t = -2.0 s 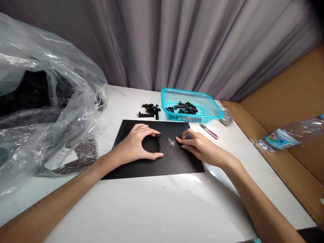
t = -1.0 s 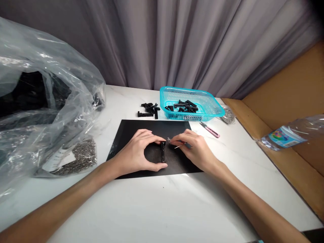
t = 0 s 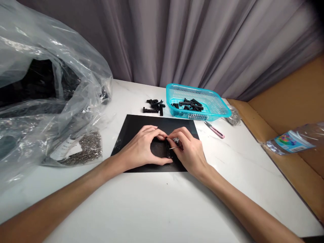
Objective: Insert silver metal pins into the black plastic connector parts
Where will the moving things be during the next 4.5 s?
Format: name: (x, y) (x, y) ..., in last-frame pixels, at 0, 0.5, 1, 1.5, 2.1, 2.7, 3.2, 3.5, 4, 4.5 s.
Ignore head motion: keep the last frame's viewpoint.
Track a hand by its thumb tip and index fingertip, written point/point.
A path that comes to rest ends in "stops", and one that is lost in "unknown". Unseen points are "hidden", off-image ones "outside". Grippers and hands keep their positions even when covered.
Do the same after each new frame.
thin metal pin tool: (173, 148) (173, 149) hidden hidden (185, 146) (190, 139) (180, 133) (180, 135) (177, 136) (177, 138)
right hand: (171, 138)/(170, 140) (171, 140)/(167, 141) (174, 138)/(169, 137) (175, 142)/(167, 142) (177, 138)/(171, 136) (190, 124)/(186, 145) (179, 131)/(176, 133) (177, 133)/(175, 136) (176, 134)/(174, 140) (174, 135)/(172, 142)

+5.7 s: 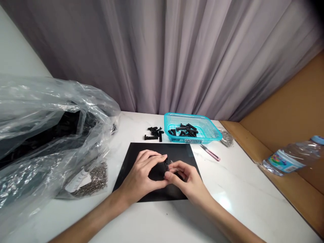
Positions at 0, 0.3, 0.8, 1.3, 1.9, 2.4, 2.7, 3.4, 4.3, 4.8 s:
black plastic connector: (167, 167) (173, 148) (180, 131) hidden hidden hidden hidden hidden hidden hidden
black plastic connector: (151, 138) (151, 138) (151, 138) (147, 145) (144, 144) (152, 153) (154, 155) (158, 156) (164, 164) (164, 165)
thin metal pin tool: hidden hidden hidden (151, 149) (149, 184) (166, 188) (178, 188) hidden (181, 181) (175, 181)
left hand: (167, 176)/(168, 159) (165, 170)/(164, 149) (145, 148)/(145, 147) (144, 149)/(141, 139) (146, 144)/(140, 147) (156, 153)/(154, 139) (152, 146)/(157, 148) (165, 167)/(163, 161) (164, 174)/(167, 152) (163, 174)/(167, 154)
right hand: (166, 173)/(167, 172) (176, 152)/(176, 149) (183, 130)/(184, 134) (153, 143)/(153, 143) (141, 180)/(138, 166) (159, 175)/(155, 174) (168, 172)/(165, 168) (173, 163)/(170, 163) (171, 172)/(169, 167) (172, 173)/(170, 175)

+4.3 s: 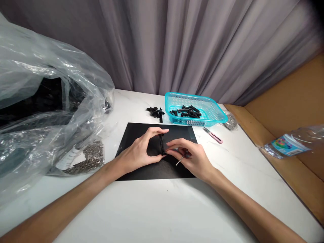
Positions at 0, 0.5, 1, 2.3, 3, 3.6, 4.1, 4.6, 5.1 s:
thin metal pin tool: (180, 161) (174, 160) (170, 163) hidden (179, 147) (174, 149) stops
left hand: (162, 154)/(165, 132) (160, 154)/(166, 134) (161, 154)/(168, 136) (163, 154)/(171, 137) (166, 159)/(167, 136) (165, 159)/(168, 137) (164, 159)/(168, 138) (169, 162)/(168, 138) (166, 158)/(166, 139)
right hand: (170, 152)/(167, 147) (170, 153)/(168, 155) (170, 154)/(168, 159) (166, 157)/(168, 158) (170, 152)/(172, 154) (166, 156)/(169, 158) (165, 161)/(172, 155) (179, 138)/(180, 152) (175, 148)/(173, 153)

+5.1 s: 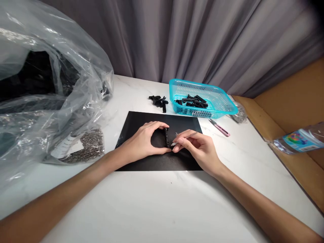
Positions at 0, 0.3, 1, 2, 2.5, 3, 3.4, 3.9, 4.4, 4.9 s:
black plastic connector: (167, 138) (167, 137) (166, 138) (166, 138) (166, 137) (166, 136) (166, 137) (167, 137) (167, 141) (170, 146)
thin metal pin tool: (177, 142) (177, 143) (188, 136) (185, 135) (184, 134) (194, 126) (190, 137) (195, 133) (194, 135) (194, 136)
left hand: (168, 148)/(169, 129) (167, 148)/(168, 129) (167, 151)/(167, 129) (169, 150)/(168, 130) (169, 150)/(168, 129) (170, 149)/(168, 129) (170, 150)/(168, 129) (170, 150)/(169, 129) (169, 154)/(169, 133) (173, 161)/(172, 137)
right hand: (180, 139)/(177, 144) (177, 142)/(174, 146) (183, 133)/(178, 142) (185, 130)/(184, 133) (179, 136)/(178, 134) (186, 127)/(184, 128) (185, 138)/(178, 134) (188, 131)/(187, 133) (185, 134)/(184, 135) (182, 137)/(182, 130)

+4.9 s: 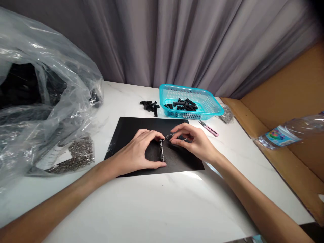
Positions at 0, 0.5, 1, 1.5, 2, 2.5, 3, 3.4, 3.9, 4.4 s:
thin metal pin tool: (184, 140) (183, 140) (178, 143) (173, 146) (169, 148) (171, 155) (171, 160) (177, 153) (178, 136) (175, 134)
right hand: (173, 141)/(172, 134) (172, 141)/(167, 140) (169, 138)/(170, 140) (166, 140)/(166, 142) (167, 141)/(165, 142) (167, 140)/(165, 142) (171, 143)/(164, 144) (168, 143)/(166, 144) (166, 139)/(167, 140) (164, 140)/(172, 140)

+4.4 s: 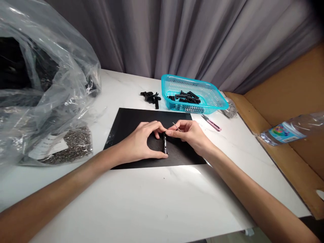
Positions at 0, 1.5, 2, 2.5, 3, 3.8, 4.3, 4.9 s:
black plastic connector: (165, 143) (164, 139) (164, 141) (165, 141) (163, 141) (187, 91) hidden hidden
thin metal pin tool: (177, 126) (172, 128) (170, 130) (170, 131) hidden hidden hidden hidden
left hand: (169, 158)/(164, 136) (170, 154)/(163, 134) (167, 155)/(163, 134) (167, 156)/(162, 136) (165, 155)/(161, 134) (153, 138)/(154, 122) (150, 132)/(150, 131) (83, 85)/(83, 97)
right hand: (165, 132)/(172, 133) (171, 125)/(168, 131) (170, 127)/(166, 133) (169, 128)/(166, 135) (186, 119)/(180, 129) (189, 96)/(185, 100) (184, 113)/(177, 119) (170, 131)/(170, 135)

